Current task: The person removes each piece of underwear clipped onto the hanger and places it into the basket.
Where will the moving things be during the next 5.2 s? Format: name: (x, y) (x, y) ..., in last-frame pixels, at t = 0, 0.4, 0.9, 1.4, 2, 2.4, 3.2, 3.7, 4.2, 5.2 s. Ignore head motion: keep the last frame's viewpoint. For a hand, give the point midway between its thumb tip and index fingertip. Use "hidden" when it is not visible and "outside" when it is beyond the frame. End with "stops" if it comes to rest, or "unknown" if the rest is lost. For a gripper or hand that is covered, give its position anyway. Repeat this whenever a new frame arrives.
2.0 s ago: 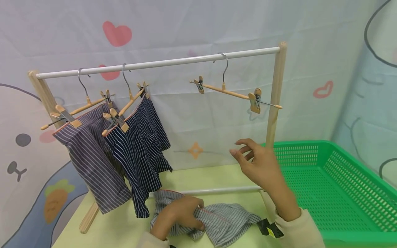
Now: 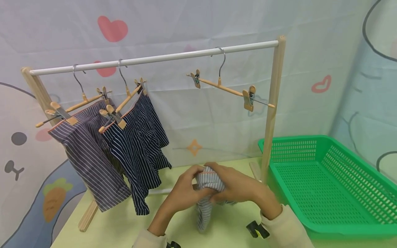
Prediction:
light gray striped underwear: (208, 192) (210, 190) (212, 182) (206, 181) (217, 180) (226, 173) (255, 156) (283, 147) (305, 151) (306, 183)
right hand: (211, 176) (217, 173) (223, 165) (212, 167) (228, 165) (238, 158) (270, 145) (303, 138) (327, 143) (319, 163)

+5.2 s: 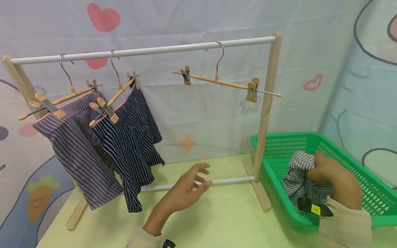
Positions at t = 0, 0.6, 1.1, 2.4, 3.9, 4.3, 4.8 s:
left hand: (215, 169) (215, 170) (214, 168) (193, 149) (117, 123) (117, 109) (119, 110)
right hand: (310, 160) (306, 162) (300, 164) (262, 151) (222, 172) stops

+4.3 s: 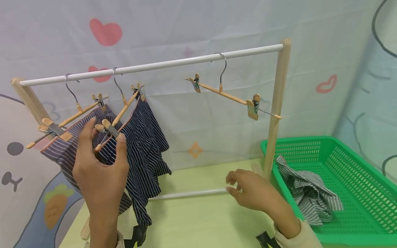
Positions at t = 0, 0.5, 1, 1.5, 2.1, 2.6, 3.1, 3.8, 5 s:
navy striped underwear: (141, 156) (141, 156) (137, 156) (139, 153) (154, 168) (170, 186) (183, 189) (193, 194) (194, 194)
wooden clip hanger: (125, 108) (125, 108) (125, 105) (125, 100) (154, 123) (181, 145) (202, 154) (207, 159) (206, 160)
left hand: (121, 128) (123, 127) (119, 124) (115, 124) (135, 144) (154, 158) (168, 162) (175, 160) (174, 160)
right hand: (230, 183) (230, 184) (232, 182) (233, 180) (236, 173) (239, 152) (239, 146) (243, 154) (243, 151)

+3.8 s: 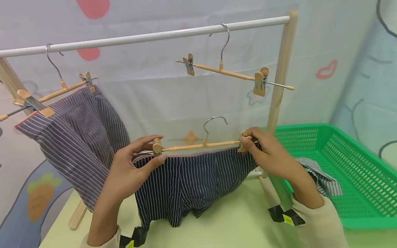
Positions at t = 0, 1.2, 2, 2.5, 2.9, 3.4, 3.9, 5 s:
right hand: (243, 140) (243, 136) (242, 136) (240, 132) (241, 132) (242, 130) (243, 129) (245, 128)

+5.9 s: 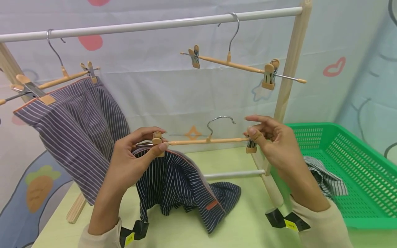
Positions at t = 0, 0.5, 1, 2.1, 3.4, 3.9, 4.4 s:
navy striped underwear: (184, 188) (185, 188) (185, 187) (186, 188) (186, 189) (194, 214) (194, 214)

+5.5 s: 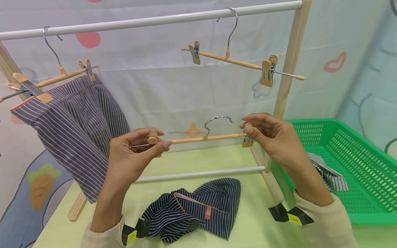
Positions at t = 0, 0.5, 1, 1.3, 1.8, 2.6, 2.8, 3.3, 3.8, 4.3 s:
wooden clip hanger: (205, 138) (210, 141) (208, 143) (210, 144) (178, 118) (140, 86) (138, 78) (138, 68) (133, 62) (141, 67)
left hand: (172, 138) (176, 139) (176, 141) (177, 141) (150, 127) (121, 102) (119, 91) (117, 80) (112, 76) (118, 74)
right hand: (246, 124) (235, 135) (233, 142) (233, 141) (246, 120) (238, 128) stops

